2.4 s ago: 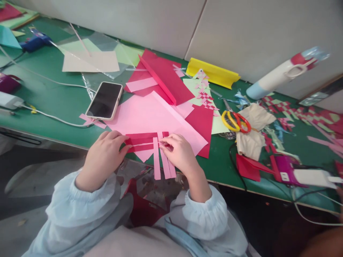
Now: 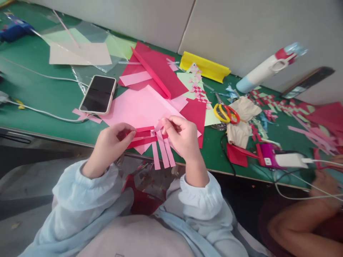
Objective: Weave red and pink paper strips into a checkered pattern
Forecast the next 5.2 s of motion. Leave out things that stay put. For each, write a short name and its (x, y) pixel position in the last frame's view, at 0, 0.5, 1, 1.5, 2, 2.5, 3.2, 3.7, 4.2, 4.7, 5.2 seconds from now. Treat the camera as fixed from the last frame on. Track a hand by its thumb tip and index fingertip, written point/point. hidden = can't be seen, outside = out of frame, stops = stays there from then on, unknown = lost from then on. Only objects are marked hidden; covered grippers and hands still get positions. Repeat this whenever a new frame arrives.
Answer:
left hand: (134, 133)/(135, 133) (134, 134)/(135, 135) (131, 134)/(132, 133) (131, 135)/(132, 133) (129, 134)/(131, 132) (131, 135)/(131, 133) (131, 135)/(131, 134) (129, 135)/(128, 136) stops
right hand: (164, 119)/(163, 131) (163, 111)/(158, 118) (165, 117)/(162, 123) (167, 118)/(164, 122) (170, 118)/(166, 119) (170, 118)/(166, 119) (170, 119)/(166, 121) (167, 123)/(162, 125) (162, 130)/(161, 132) (152, 140)/(153, 142) (163, 135)/(157, 134)

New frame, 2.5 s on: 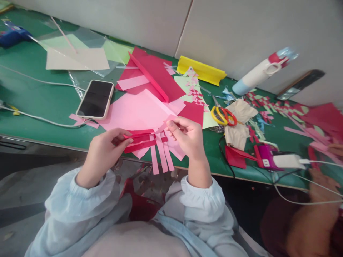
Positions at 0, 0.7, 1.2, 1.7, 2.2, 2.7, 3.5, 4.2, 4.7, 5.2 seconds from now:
left hand: (129, 140)/(129, 137) (128, 140)/(129, 139) (127, 140)/(126, 140) (127, 141)/(126, 141) (127, 140)/(126, 141) (127, 140)/(126, 141) (128, 140)/(128, 141) (119, 135)/(120, 137) (144, 146)/(144, 147) (141, 147)/(141, 148)
right hand: (168, 122)/(164, 123) (168, 123)/(164, 125) (164, 128)/(160, 129) (160, 135)/(159, 136) (151, 144)/(152, 146) (161, 139)/(155, 138) (159, 138)/(157, 138) stops

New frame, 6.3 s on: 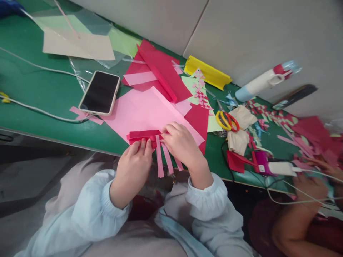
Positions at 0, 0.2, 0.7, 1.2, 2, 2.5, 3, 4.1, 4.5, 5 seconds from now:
left hand: (148, 154)/(150, 139) (150, 153)/(152, 139) (150, 152)/(151, 139) (151, 151)/(150, 140) (149, 156)/(156, 142) (153, 153)/(158, 139) (155, 151)/(159, 141) (164, 163)/(166, 157) (165, 170)/(166, 167) (144, 138)/(143, 136)

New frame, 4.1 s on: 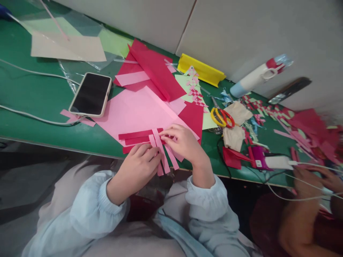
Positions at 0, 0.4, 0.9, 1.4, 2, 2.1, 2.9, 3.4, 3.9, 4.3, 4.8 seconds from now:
left hand: (158, 163)/(161, 157) (160, 170)/(161, 167) (137, 139)/(136, 137) (135, 128)/(134, 130) (124, 147)/(122, 146) (122, 143)/(122, 141) (130, 143)/(134, 138) (129, 142)/(136, 137) (132, 142)/(136, 139) (135, 139)/(136, 134) (135, 139)/(136, 134)
right hand: (163, 136)/(158, 136) (159, 139)/(154, 140) (160, 138)/(158, 141) (159, 141)/(155, 141) (159, 142)/(154, 141) (158, 142)/(154, 141) (157, 144)/(155, 141) (156, 155)/(154, 143) (152, 176)/(143, 157) (155, 163)/(147, 161) (161, 150)/(160, 149)

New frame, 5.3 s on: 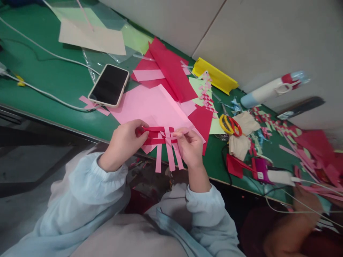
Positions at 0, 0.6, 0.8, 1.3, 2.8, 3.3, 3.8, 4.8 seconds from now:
left hand: (147, 133)/(148, 129) (151, 134)/(152, 129) (153, 133)/(153, 129) (152, 133)/(154, 130) (161, 135)/(161, 130) (153, 132)/(154, 131) (158, 137)/(161, 134) (154, 141)/(160, 134)
right hand: (177, 133)/(176, 134) (183, 126)/(179, 130) (184, 126)/(179, 130) (182, 126)/(177, 131) (169, 136)/(166, 130) (170, 135)/(166, 130) (168, 137)/(163, 134) (168, 136)/(166, 139)

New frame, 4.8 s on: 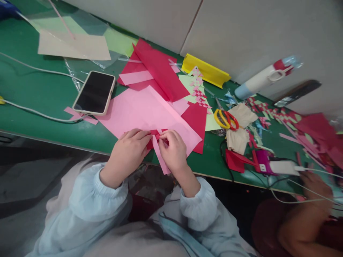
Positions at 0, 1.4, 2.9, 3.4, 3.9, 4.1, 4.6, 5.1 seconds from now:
left hand: (148, 145)/(153, 137) (149, 145)/(155, 136) (150, 146)/(153, 137) (150, 146)/(153, 137) (150, 146)/(153, 137) (148, 144)/(153, 136) (145, 143)/(151, 137) (132, 139)/(135, 137)
right hand: (162, 139)/(160, 142) (164, 137)/(157, 134) (162, 138)/(156, 133) (165, 137)/(156, 133) (165, 137)/(157, 133) stops

